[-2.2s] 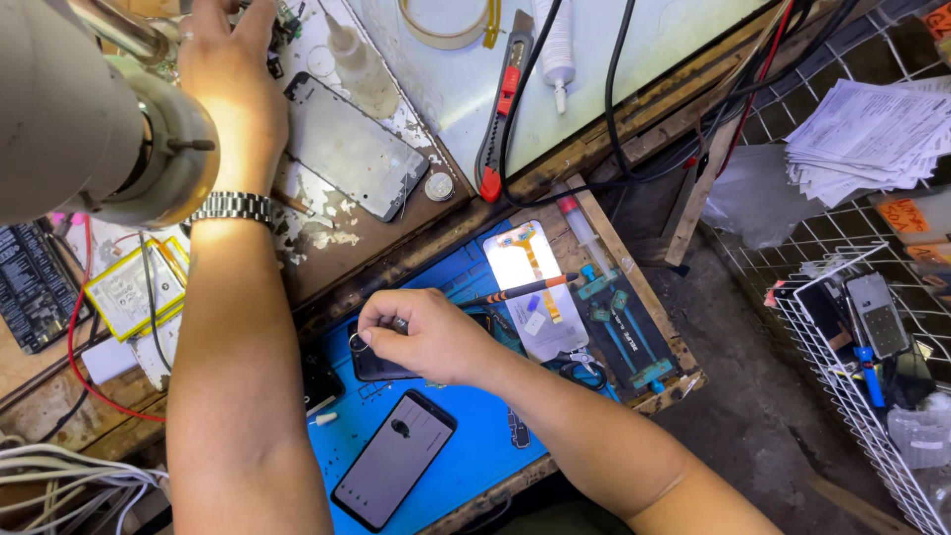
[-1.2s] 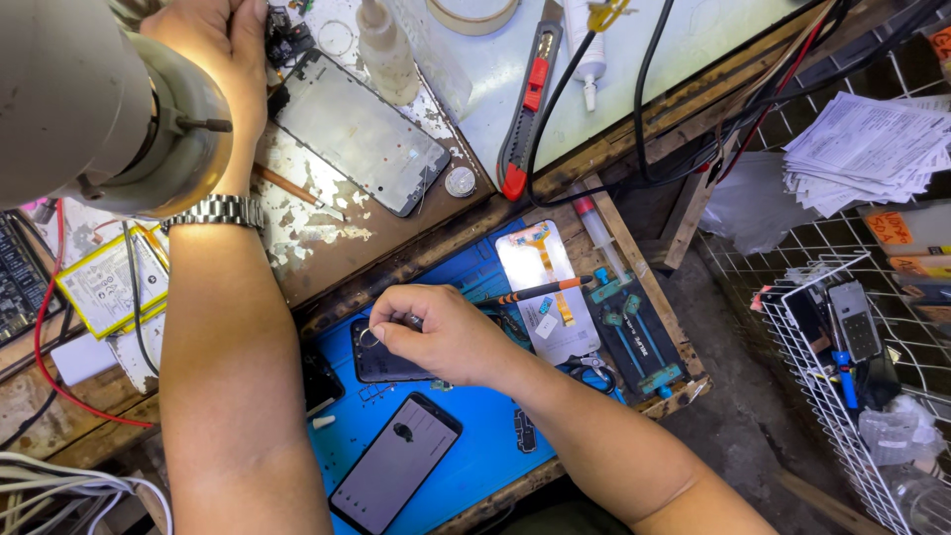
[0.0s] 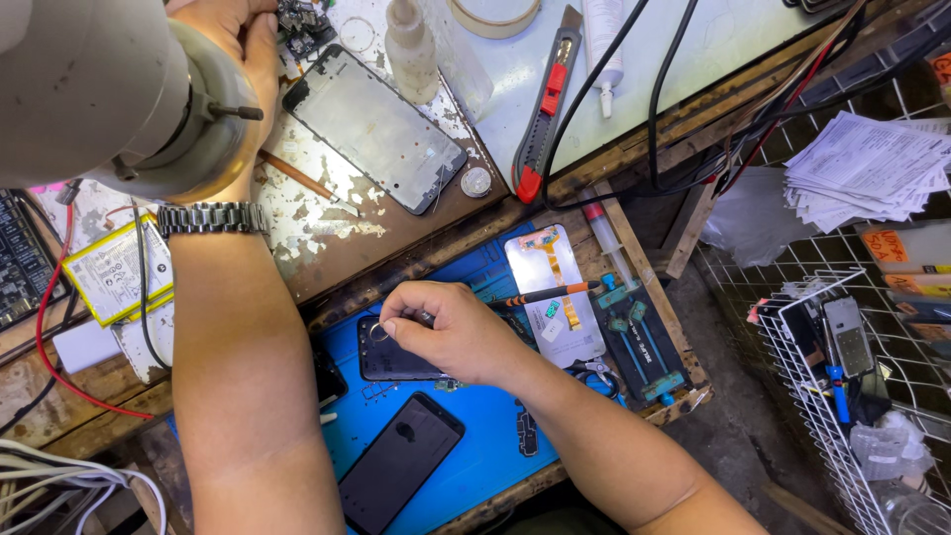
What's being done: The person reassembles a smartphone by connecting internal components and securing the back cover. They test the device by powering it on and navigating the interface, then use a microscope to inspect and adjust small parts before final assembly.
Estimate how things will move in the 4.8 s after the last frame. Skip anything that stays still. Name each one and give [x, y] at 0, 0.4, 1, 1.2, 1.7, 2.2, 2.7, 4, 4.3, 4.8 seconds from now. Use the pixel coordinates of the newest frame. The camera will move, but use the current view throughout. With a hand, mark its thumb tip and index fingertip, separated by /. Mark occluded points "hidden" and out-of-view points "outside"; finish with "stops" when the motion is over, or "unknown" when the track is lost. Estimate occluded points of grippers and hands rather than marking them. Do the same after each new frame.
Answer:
left hand: outside/[269, 35] outside/[270, 37] outside/[277, 34] outside/[277, 31] outside/[277, 29] outside/[278, 21] outside/[279, 11] outside/[274, 13] outside/[279, 31] outside/[289, 24]

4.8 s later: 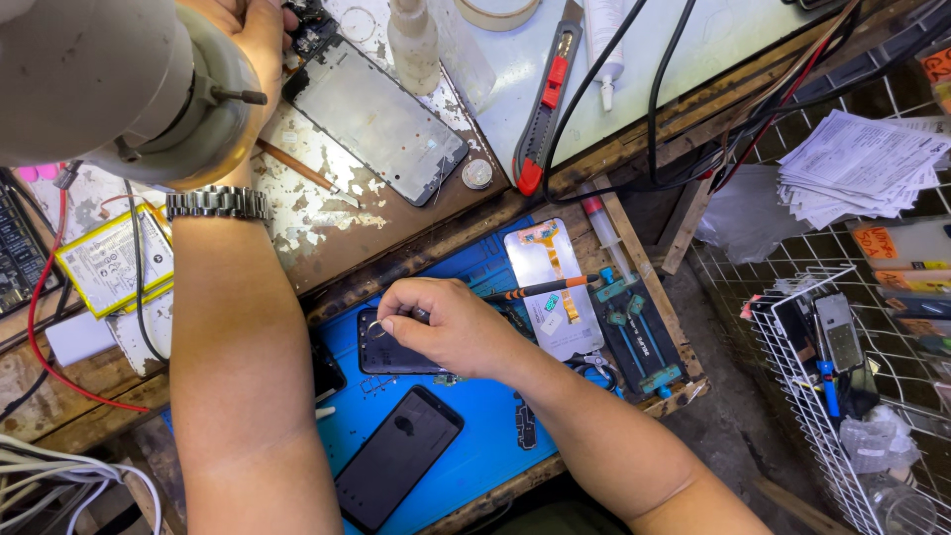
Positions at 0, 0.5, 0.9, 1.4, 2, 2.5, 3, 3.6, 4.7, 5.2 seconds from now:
left hand: outside/[289, 13] outside/[279, 11] outside/[284, 6] outside/[296, 9] outside/[291, 5] outside outside/[291, 3] outside/[280, 1] unknown

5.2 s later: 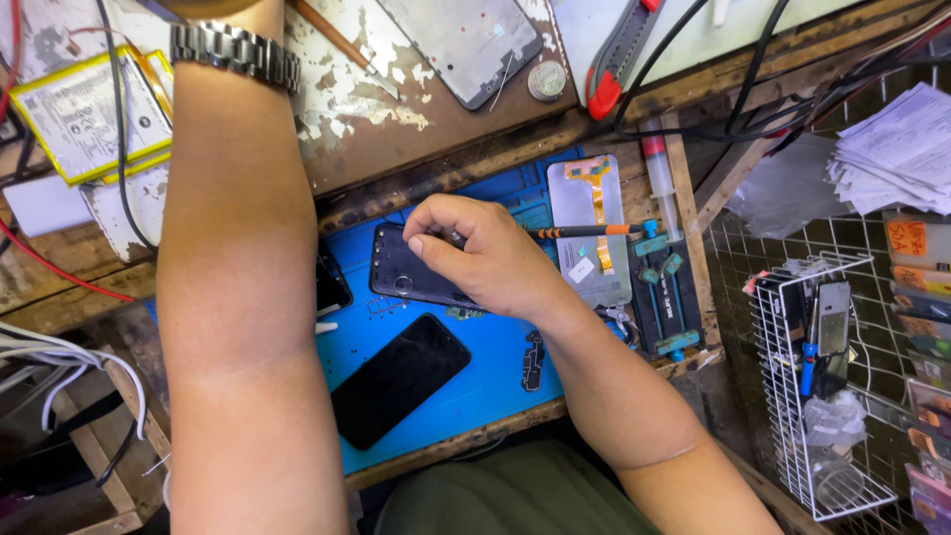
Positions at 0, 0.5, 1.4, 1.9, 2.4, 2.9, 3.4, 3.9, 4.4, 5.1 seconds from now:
tiny black phone component: hidden hidden hidden hidden [469, 215] [477, 198] [481, 197] [441, 285] [402, 369] [390, 508]
right hand: [412, 244]/[416, 243] [422, 241]/[421, 238] [424, 247]/[421, 243] [472, 214]/[464, 187] [485, 213]/[478, 211] [495, 202]/[483, 199] [500, 201]/[490, 201] [459, 233]/[449, 235] [420, 367]/[411, 367] [412, 491]/[408, 481]

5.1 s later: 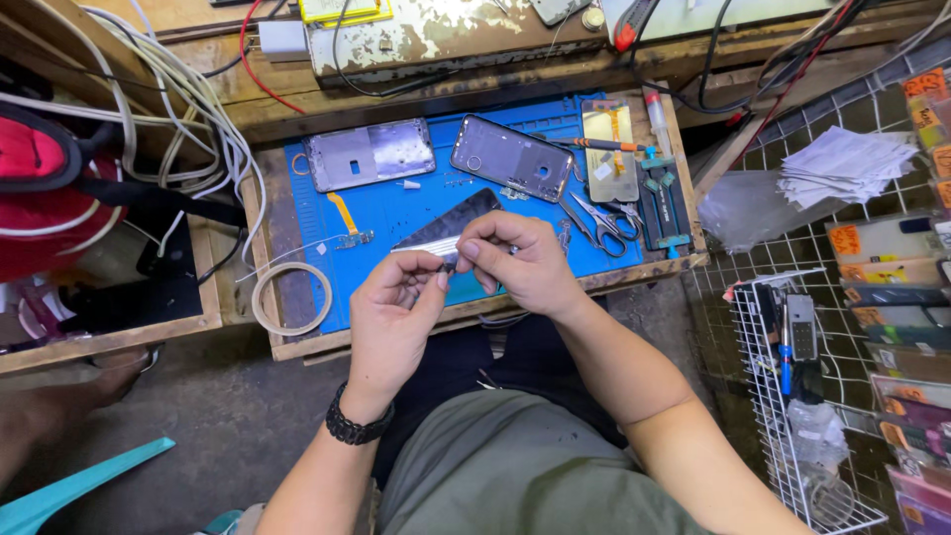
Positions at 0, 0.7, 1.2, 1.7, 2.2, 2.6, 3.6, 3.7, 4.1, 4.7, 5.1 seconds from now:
tiny black phone component: [450, 260] [455, 314] [477, 327] [468, 329] [447, 341] [436, 351] [466, 394] [473, 395] [490, 387] [498, 383] [502, 380]
left hand: [443, 277]/[441, 261] [451, 326]/[452, 302] [468, 340]/[472, 319] [461, 339]/[468, 319] [439, 351]/[447, 332] [436, 364]/[441, 338] [452, 393]/[456, 374] [460, 397]/[464, 383] [483, 398]/[482, 382] [496, 394]/[502, 381] [498, 395]/[503, 377]
right hand: [470, 246]/[465, 248] [494, 297]/[488, 298] [489, 323]/[483, 316] [483, 325]/[476, 324] [455, 336]/[448, 337] [447, 340]/[441, 345] [497, 404]/[485, 399] [500, 400]/[488, 396] [517, 391]/[510, 393] [508, 382]/[497, 372] [511, 374]/[503, 370]

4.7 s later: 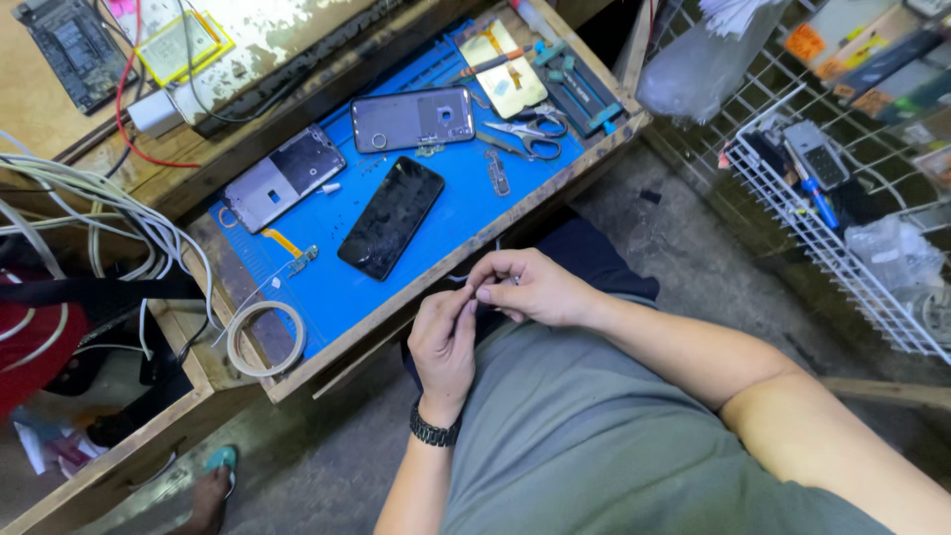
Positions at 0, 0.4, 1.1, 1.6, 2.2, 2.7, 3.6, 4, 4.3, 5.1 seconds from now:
black smartphone with back cover removed: [391, 217] [391, 217] [391, 217] [391, 217] [391, 217] [391, 217] [391, 217] [391, 217] [391, 217] [423, 238]
tiny black phone component: [471, 297] [476, 294] hidden hidden hidden [474, 229] [391, 144] [382, 140] [380, 143] [405, 129]
left hand: [473, 305]/[469, 288] [474, 304]/[466, 284] [421, 261]/[382, 225] [413, 255]/[390, 230] [414, 256]/[382, 221] [417, 260]/[394, 217] [387, 148]/[383, 134] [381, 155]/[374, 139] [385, 158]/[363, 136] [438, 255]/[412, 217]
right hand: [480, 292]/[471, 292] [486, 290]/[480, 292] [494, 246]/[488, 241] [494, 240]/[486, 234] [493, 240]/[484, 236] [481, 228]/[475, 231] [404, 142]/[396, 149] [393, 130]/[385, 136] [379, 135]/[371, 138] [411, 128]/[404, 131]

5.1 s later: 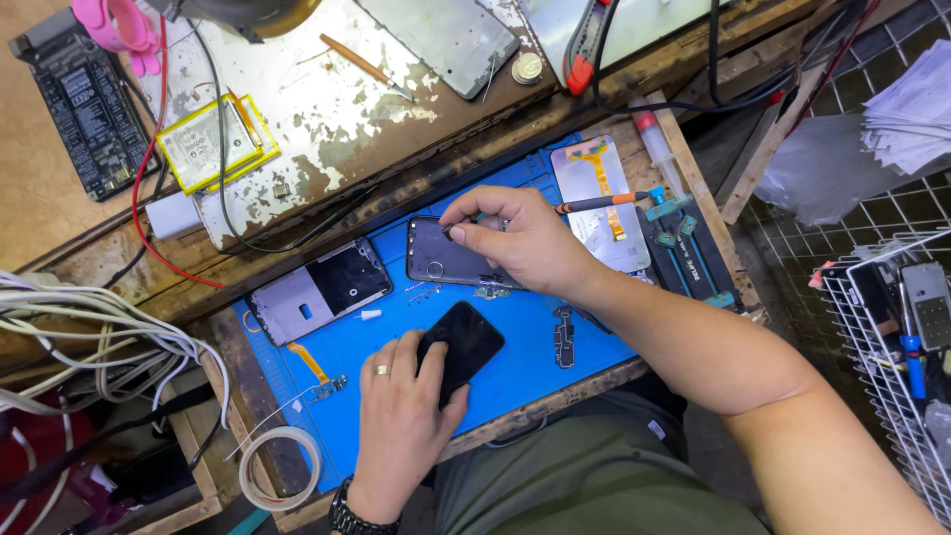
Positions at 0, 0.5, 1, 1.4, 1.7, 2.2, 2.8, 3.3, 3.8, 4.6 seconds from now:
black smartphone with back cover removed: [447, 361] [394, 321] [436, 266] [422, 256] [399, 258] [341, 244] [361, 242] [343, 239] [319, 238] [318, 236]
tiny black phone component: [447, 230] [474, 212] [478, 202] [468, 192] [470, 194] hidden hidden hidden hidden hidden
left hand: [462, 392]/[438, 342] [344, 316]/[401, 278] [439, 277]/[442, 233] [425, 267]/[426, 227] [396, 263]/[409, 228] [318, 249]/[342, 207] [295, 242]/[365, 201] [285, 247]/[352, 203] [267, 253]/[334, 199] [264, 254]/[327, 200]
right hand: [455, 234]/[445, 228] [483, 207]/[474, 201] [486, 199]/[479, 189] [476, 200]/[464, 186] [473, 199]/[468, 183] outside [410, 228]/[395, 202] [415, 278]/[389, 229] [407, 305]/[386, 290] [408, 313]/[380, 296]

